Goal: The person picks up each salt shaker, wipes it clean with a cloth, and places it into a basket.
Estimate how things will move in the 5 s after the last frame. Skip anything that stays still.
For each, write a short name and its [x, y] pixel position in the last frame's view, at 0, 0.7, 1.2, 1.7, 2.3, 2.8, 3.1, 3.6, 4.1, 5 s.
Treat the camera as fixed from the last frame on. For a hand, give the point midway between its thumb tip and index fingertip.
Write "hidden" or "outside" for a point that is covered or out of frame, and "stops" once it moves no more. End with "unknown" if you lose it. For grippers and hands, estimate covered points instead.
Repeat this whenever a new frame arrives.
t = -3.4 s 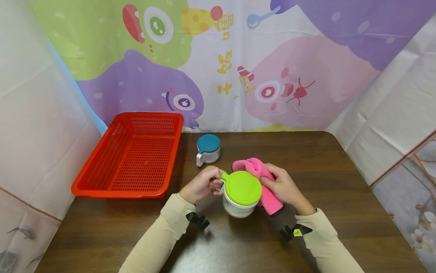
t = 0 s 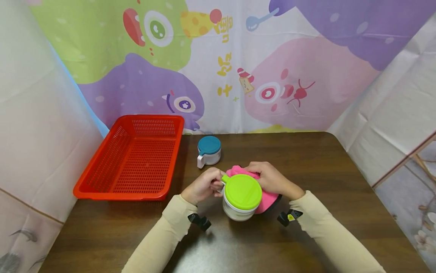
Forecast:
green-lidded salt jar: [242, 196] [240, 198] [240, 196] [239, 197] [241, 198] [240, 196] [239, 191] [236, 184] [233, 179] [233, 174]
pink cleaning cloth: [266, 195] [262, 183] [255, 172] [254, 175] [257, 177] [261, 186] [261, 186] [259, 184] [261, 181] [261, 180]
left hand: [215, 178] [214, 179] [214, 179] [214, 178] [215, 178] [214, 177] [213, 174] [210, 171] [207, 168] [208, 167]
right hand: [239, 176] [239, 173] [245, 166] [241, 167] [241, 172] [237, 173] [241, 171] [246, 170] [252, 168] [254, 169]

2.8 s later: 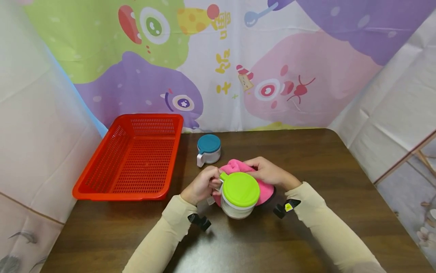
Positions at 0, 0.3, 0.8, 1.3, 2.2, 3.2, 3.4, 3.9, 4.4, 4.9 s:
green-lidded salt jar: [240, 195] [239, 190] [236, 183] [233, 178] [233, 173] [230, 167] [230, 165] [226, 161] [226, 162] [232, 166]
pink cleaning cloth: [262, 185] [262, 185] [260, 182] [261, 180] [261, 179] [257, 176] [256, 176] [252, 177] [253, 185] [257, 184]
left hand: [214, 176] [212, 173] [209, 170] [207, 167] [207, 166] [204, 164] [204, 164] [204, 163] [202, 164] [207, 165]
right hand: [237, 172] [241, 170] [246, 168] [252, 167] [254, 167] [249, 172] [249, 173] [245, 176] [247, 179] [253, 171]

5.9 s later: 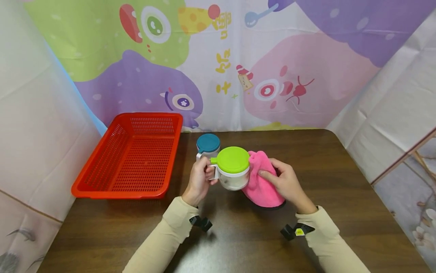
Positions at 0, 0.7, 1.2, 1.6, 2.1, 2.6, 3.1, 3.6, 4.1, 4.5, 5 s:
green-lidded salt jar: [233, 168] [234, 169] [236, 172] [237, 174] [239, 176] [239, 178] [240, 180] [243, 183] [244, 184] [243, 182] [240, 180]
pink cleaning cloth: [261, 180] [264, 178] [265, 173] [264, 168] [260, 167] [256, 167] [250, 167] [244, 165] [248, 162] [262, 172] [266, 175]
left hand: [207, 165] [209, 166] [211, 168] [212, 169] [216, 170] [217, 170] [219, 172] [221, 174] [221, 175] [219, 174] [216, 172]
right hand: [255, 167] [257, 164] [258, 161] [259, 158] [256, 159] [251, 166] [245, 168] [241, 166] [244, 160] [249, 158] [253, 159]

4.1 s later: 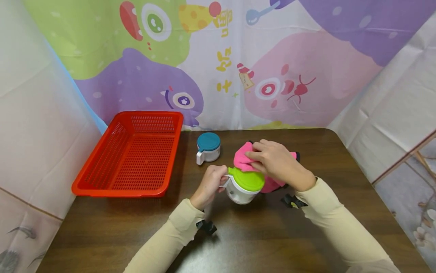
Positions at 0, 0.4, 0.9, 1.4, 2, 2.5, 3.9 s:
green-lidded salt jar: [245, 184] [244, 182] [241, 179] [237, 176] [235, 175] [235, 178] [243, 184]
pink cleaning cloth: [248, 162] [263, 172] [266, 174] [265, 176] [262, 177] [256, 176] [250, 169]
left hand: [221, 174] [219, 173] [216, 171] [213, 169] [213, 168] [215, 170] [220, 175]
right hand: [245, 159] [250, 158] [254, 158] [256, 162] [253, 167] [247, 171] [242, 162]

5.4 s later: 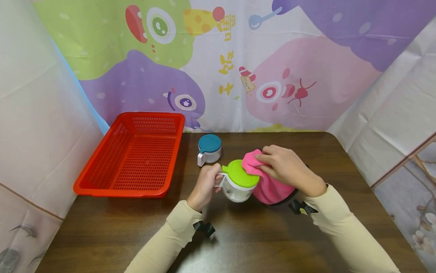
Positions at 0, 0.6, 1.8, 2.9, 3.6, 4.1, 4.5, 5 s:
pink cleaning cloth: [266, 180] [265, 180] [252, 177] [253, 173] [264, 179] [263, 183] [262, 183] [258, 181]
right hand: [254, 162] [255, 166] [242, 170] [243, 164] [248, 163] [250, 166] [249, 169] [248, 172]

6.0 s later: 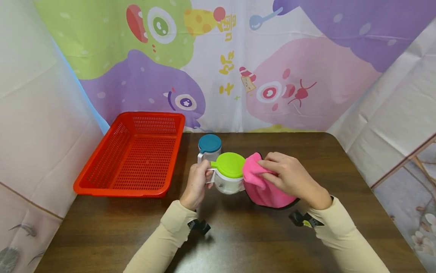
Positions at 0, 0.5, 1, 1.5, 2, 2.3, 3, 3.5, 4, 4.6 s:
green-lidded salt jar: [230, 173] [228, 171] [225, 170] [223, 169] [216, 165] [210, 161] [197, 151] [187, 141] [174, 132] [160, 125]
pink cleaning cloth: [263, 184] [267, 187] [272, 185] [277, 182] [279, 179] [281, 180] [287, 180] stops
left hand: [207, 169] [204, 168] [202, 167] [198, 165] [191, 163] [185, 160] [171, 151] [162, 144] [151, 135] [138, 129]
right hand: [254, 168] [260, 169] [266, 166] [272, 164] [279, 163] [282, 164] [288, 165] [291, 164] stops

